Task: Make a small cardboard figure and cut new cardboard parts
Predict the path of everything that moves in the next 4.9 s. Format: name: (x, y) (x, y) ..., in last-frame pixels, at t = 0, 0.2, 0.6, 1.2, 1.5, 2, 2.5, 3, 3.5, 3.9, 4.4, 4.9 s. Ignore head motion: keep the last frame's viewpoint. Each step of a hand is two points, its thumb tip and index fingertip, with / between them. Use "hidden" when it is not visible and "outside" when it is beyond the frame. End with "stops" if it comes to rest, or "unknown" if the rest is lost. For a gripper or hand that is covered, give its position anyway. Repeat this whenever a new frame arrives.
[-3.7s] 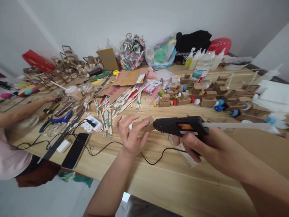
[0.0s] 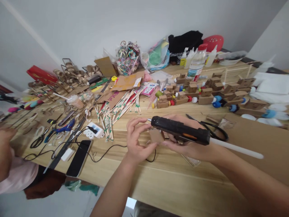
black hot glue gun: (182, 130) (185, 130) (183, 130) (188, 126) (181, 128) (178, 130) (184, 130) (191, 130) (194, 123) (184, 117) (186, 119) (186, 115)
small folded cardboard box: (156, 136) (157, 136) (157, 134) (159, 130) (156, 131) (154, 134) (155, 135) (157, 135) (158, 133) (154, 131) (155, 125) (151, 123)
left hand: (156, 138)/(151, 125) (158, 141)/(145, 119) (153, 143)/(151, 122) (137, 120)/(137, 120) (145, 126)/(152, 125) (156, 135)/(156, 130) (158, 138)/(158, 131) (160, 141)/(158, 129) (162, 141)/(159, 128) (155, 139)/(157, 125) (155, 130)/(148, 124) (149, 127)/(152, 125)
right hand: (160, 138)/(161, 133) (160, 138)/(164, 132) (160, 137)/(158, 130) (161, 135)/(164, 127) (159, 134)/(160, 129) (156, 140)/(157, 130) (157, 141)/(166, 134) (159, 143)/(171, 136) (160, 136)/(175, 133) (157, 131)/(162, 127) (156, 126)/(168, 128) (158, 124)/(165, 126)

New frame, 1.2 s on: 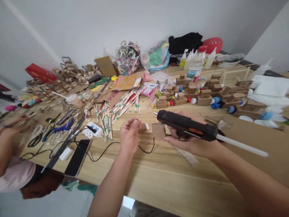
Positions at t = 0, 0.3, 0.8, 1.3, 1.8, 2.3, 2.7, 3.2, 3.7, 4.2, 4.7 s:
black hot glue gun: (187, 126) (180, 128) (178, 130) (183, 130) (191, 130) (193, 123) (184, 117) (185, 119) (185, 115) (179, 120) (181, 124)
small folded cardboard box: (158, 130) (156, 131) (154, 134) (155, 135) (156, 135) (157, 132) (154, 131) (154, 125) (151, 123) (149, 121) (151, 125)
left hand: (136, 120)/(136, 120) (144, 126)/(152, 125) (156, 134)/(156, 130) (157, 137)/(157, 131) (159, 141)/(158, 129) (161, 141)/(158, 128) (155, 139)/(156, 125) (154, 130)/(147, 124) (148, 126)/(152, 125) (146, 121)/(150, 125) (149, 126)/(153, 125)
right hand: (161, 135)/(164, 127) (159, 134)/(160, 129) (155, 140)/(156, 130) (157, 141)/(165, 134) (158, 142)/(171, 136) (159, 136)/(175, 133) (157, 130)/(162, 127) (156, 126)/(168, 128) (158, 124)/(164, 126) (157, 125)/(164, 125) (156, 128)/(163, 128)

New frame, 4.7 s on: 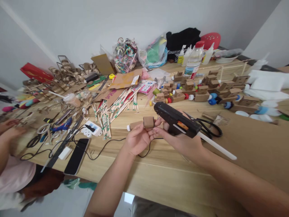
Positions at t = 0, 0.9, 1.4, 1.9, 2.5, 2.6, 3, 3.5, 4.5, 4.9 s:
black hot glue gun: (177, 120) (174, 114) (172, 112) (171, 116) (172, 111) (171, 111) (171, 111) (173, 112) (179, 128) (176, 121)
small folded cardboard box: (149, 122) (150, 124) (148, 121) (149, 123) (152, 122) (151, 122) (151, 122) (150, 121) (139, 129) (141, 123)
left hand: (146, 124)/(150, 123) (148, 128)/(154, 122) (151, 126)/(144, 118) (152, 127)/(144, 120) (151, 125)/(146, 117) (152, 125)/(146, 119) (152, 126)/(145, 119) (151, 125)/(146, 118) (141, 131)/(146, 126) (140, 124)/(145, 122)
right hand: (153, 125)/(160, 125) (152, 126)/(159, 124) (154, 123)/(158, 120) (147, 125)/(158, 121) (152, 124)/(157, 120) (153, 125)/(157, 120) (152, 125)/(156, 118) (153, 124)/(155, 118) (148, 136)/(158, 136) (152, 131)/(160, 130)

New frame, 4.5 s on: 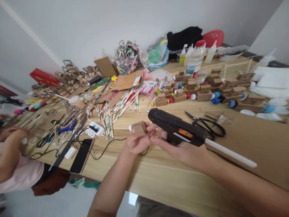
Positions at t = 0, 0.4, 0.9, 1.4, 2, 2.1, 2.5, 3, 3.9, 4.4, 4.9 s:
black hot glue gun: (178, 127) (175, 121) (174, 113) (176, 109) (176, 110) (176, 109) (175, 110) (175, 110) (173, 112) (172, 113) (161, 116)
small folded cardboard box: (140, 129) (142, 123) (144, 119) (133, 123) (131, 123) (131, 124) (130, 124) (130, 124) (131, 124) (131, 124) (118, 114)
left hand: (141, 131)/(147, 127) (140, 125)/(146, 123) (141, 119)/(147, 120) (135, 124)/(133, 119) (137, 126)/(135, 121) (137, 126)/(135, 121) (137, 127)/(135, 121) (138, 127)/(135, 122) (138, 127)/(135, 123) (138, 126)/(134, 121) (114, 111)/(122, 115)
right hand: (148, 136)/(158, 136) (152, 131)/(160, 130) (151, 126)/(155, 121) (155, 122)/(159, 119) (157, 122)/(161, 119) (157, 122)/(161, 119) (156, 123)/(161, 120) (154, 123)/(157, 121) (153, 125)/(156, 121) (152, 125)/(156, 122) (149, 121)/(156, 122)

